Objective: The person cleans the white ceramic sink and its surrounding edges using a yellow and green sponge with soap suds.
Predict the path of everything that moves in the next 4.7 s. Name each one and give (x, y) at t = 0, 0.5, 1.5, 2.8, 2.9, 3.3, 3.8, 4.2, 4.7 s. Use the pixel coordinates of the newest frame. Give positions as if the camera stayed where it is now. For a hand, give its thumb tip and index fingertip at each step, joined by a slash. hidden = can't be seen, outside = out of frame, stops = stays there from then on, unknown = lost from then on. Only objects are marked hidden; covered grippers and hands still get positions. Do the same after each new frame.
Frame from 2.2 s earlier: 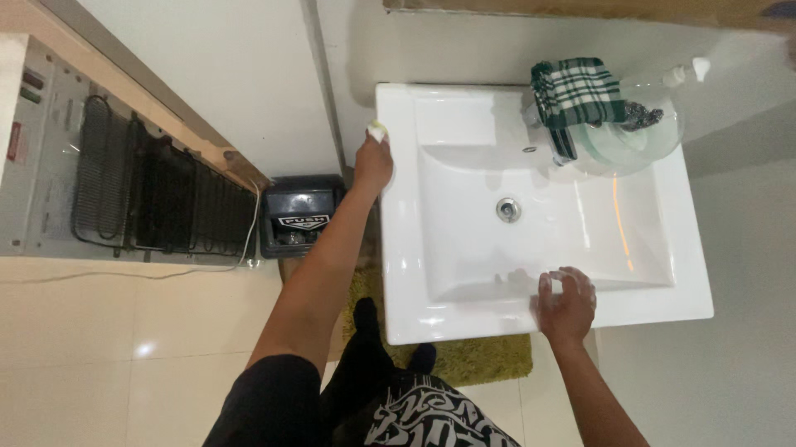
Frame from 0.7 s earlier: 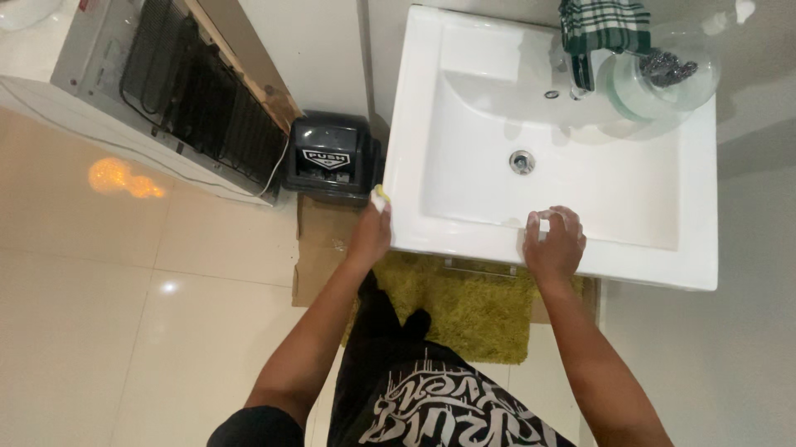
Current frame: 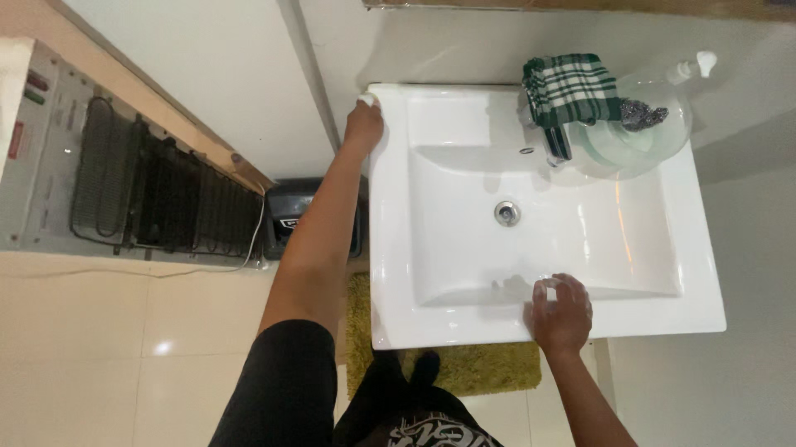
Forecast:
yellow and green sponge: (368, 99) (378, 181) (432, 329) (430, 327) (465, 326) (580, 332) (406, 330) (509, 333) (641, 325)
left hand: (374, 101)/(365, 106) (386, 190)/(381, 195) (458, 329)/(449, 319) (370, 343)/(350, 330) (371, 340)/(351, 327) (372, 339)/(350, 324) (355, 341)/(332, 326) (343, 304)/(315, 298) (344, 294)/(315, 290)
right hand: (541, 287)/(547, 286) (541, 288)/(550, 284) (542, 289)/(542, 284) (439, 325)/(418, 326) (480, 321)/(452, 325) (586, 332)/(564, 321) (421, 336)/(400, 321) (509, 344)/(498, 325) (639, 327)/(637, 297)

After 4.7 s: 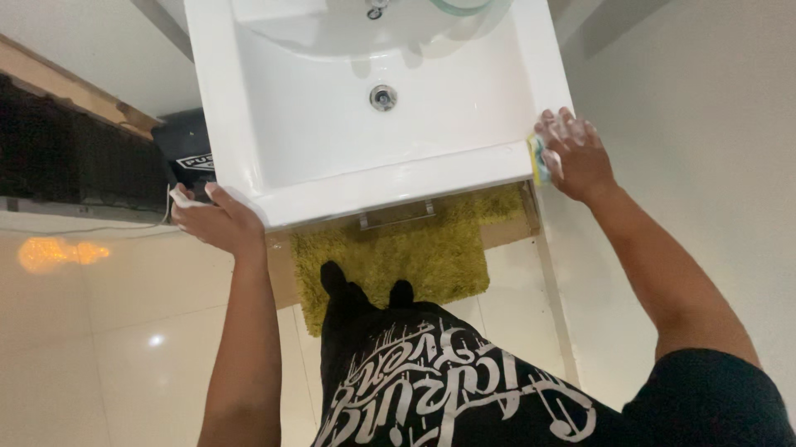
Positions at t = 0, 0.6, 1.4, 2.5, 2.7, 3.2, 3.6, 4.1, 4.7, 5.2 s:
yellow and green sponge: (541, 159) (553, 126) (512, 122) outside outside (578, 48) (520, 123) (466, 141) (381, 172) (372, 175)
left hand: (207, 185)/(178, 189) (218, 183)/(199, 181) (208, 149)/(206, 147) unknown
right hand: (540, 162)/(532, 131) (544, 122)/(585, 99) (504, 116)/(543, 108) outside outside (564, 44)/(586, 43) (509, 132)/(530, 101) (455, 153)/(461, 119) (388, 179)/(380, 147) (369, 183)/(363, 149)

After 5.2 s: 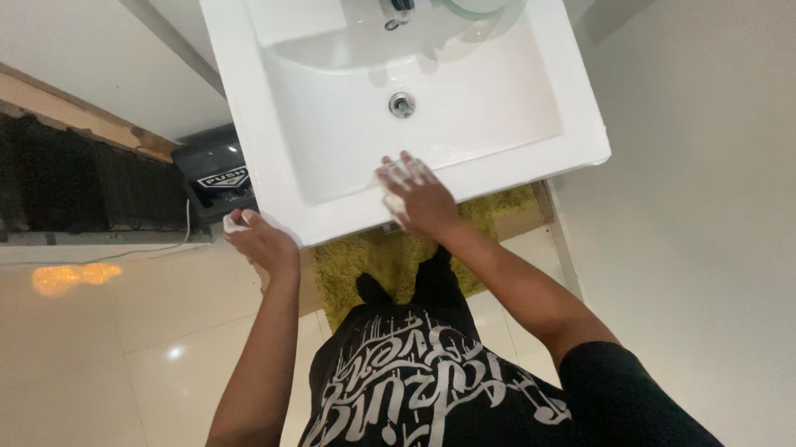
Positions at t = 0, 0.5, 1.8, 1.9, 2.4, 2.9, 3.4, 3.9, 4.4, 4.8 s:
yellow and green sponge: (392, 195) (389, 203) (357, 236) (371, 225) (326, 242) (289, 206) (274, 179) (264, 138) (253, 93) (260, 61)
left hand: (247, 213)/(236, 213) (247, 214)/(238, 216) (242, 258)/(237, 267) (243, 259)/(237, 266) (242, 256)/(233, 255) (254, 233)/(249, 223) (251, 217)/(252, 206) (246, 211)/(248, 202) (261, 184)/(231, 176) (252, 123)/(217, 99)
right hand: (389, 203)/(381, 170) (395, 228)/(373, 196) (366, 250)/(334, 227) (376, 239)/(348, 213) (333, 253)/(302, 230) (294, 227)/(267, 196) (272, 196)/(255, 155) (255, 150)/(250, 103) (245, 110)/(237, 65) (252, 79)/(246, 39)

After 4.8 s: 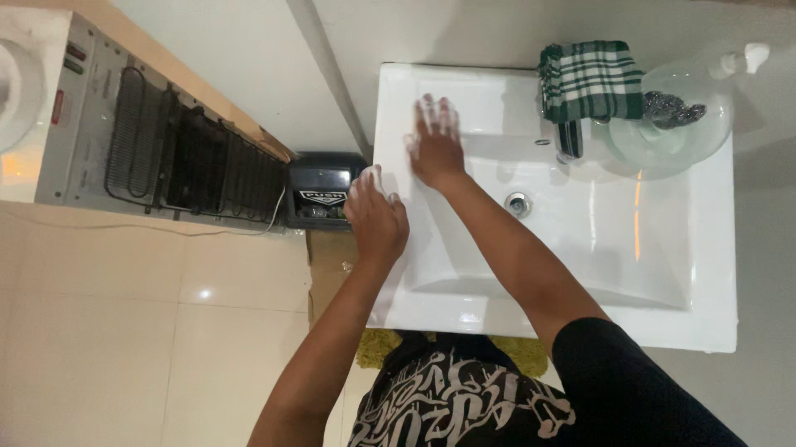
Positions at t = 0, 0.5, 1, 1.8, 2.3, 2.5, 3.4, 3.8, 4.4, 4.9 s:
yellow and green sponge: (417, 134) (434, 110) (444, 126) (458, 111) (454, 133) (460, 106) (493, 101) (468, 85) (506, 111) (468, 107)
right hand: (404, 149)/(412, 111) (428, 123)/(430, 90) (448, 131)/(449, 97) (457, 132)/(463, 100) (451, 143)/(456, 108) (455, 128)/(466, 93) (475, 128)/(492, 100) (455, 119)/(463, 81) (484, 132)/(500, 99) (456, 135)/(453, 103)

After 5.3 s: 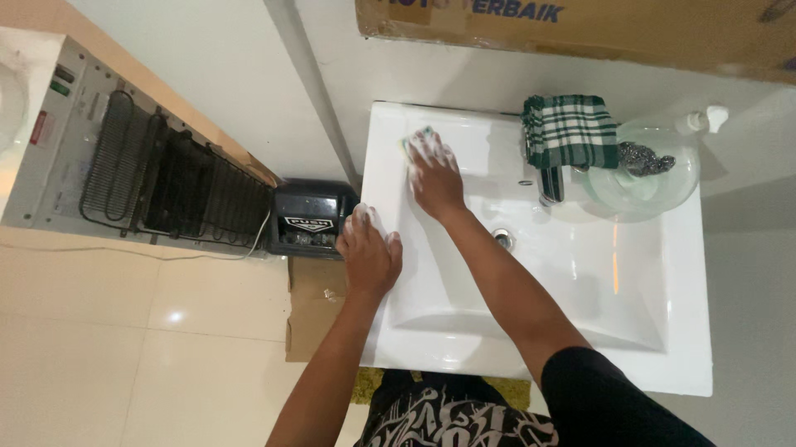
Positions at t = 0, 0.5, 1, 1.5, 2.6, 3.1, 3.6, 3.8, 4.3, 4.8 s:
yellow and green sponge: (419, 142) (407, 135) (399, 115) (379, 117) (363, 202) (351, 166) (374, 114) (374, 129) (357, 216) (347, 318)
left hand: (395, 237)/(369, 215) (396, 237)/(370, 216) (395, 236)/(369, 213) (393, 236)/(366, 210) (345, 222)/(332, 205) (349, 172)/(343, 162) (374, 124)/(369, 118) (376, 143)/(372, 134) (362, 231)/(355, 214) (356, 329)/(352, 321)
right hand: (419, 172)/(416, 140) (405, 165)/(404, 134) (391, 139)/(393, 108) (377, 135)/(381, 109) (368, 220)/(365, 196) (411, 194)/(408, 175) (477, 255)/(471, 239) (483, 257)/(476, 242) (479, 299)/(489, 280) (489, 314)/(495, 298)

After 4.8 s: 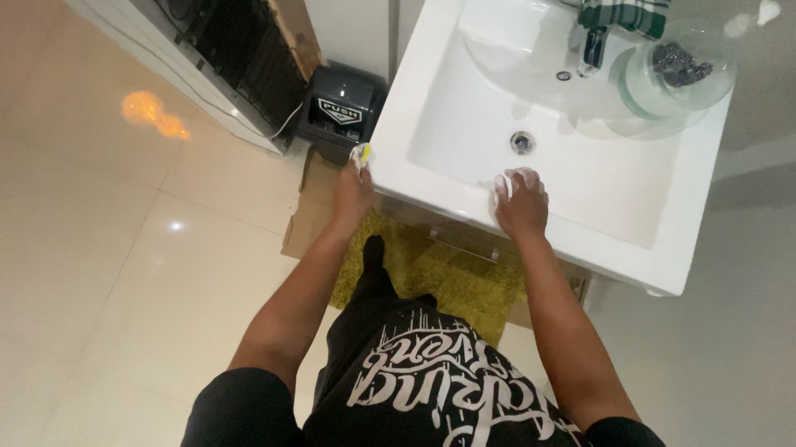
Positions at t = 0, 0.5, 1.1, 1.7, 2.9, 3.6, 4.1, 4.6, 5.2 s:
yellow and green sponge: (361, 155) (423, 211) (518, 251) (387, 193) (398, 150) (422, 41) (431, 48) (459, 72) (502, 95)
left hand: (367, 168)/(364, 164) (451, 208)/(433, 211) (568, 252)/(524, 255) (426, 192)/(397, 195) (419, 176)/(408, 135) (420, 28)/(428, 15) (412, 19)/(394, 0) (411, 15)/(388, 14) (414, 12)/(394, 7)
right hand: (498, 183)/(507, 176) (537, 208)/(545, 200) (625, 255)/(632, 243) (581, 209)/(585, 201) (588, 206)/(595, 200) (441, 100)/(451, 73) (419, 72)/(437, 49) (455, 83)/(459, 70) (496, 94)/(507, 95)

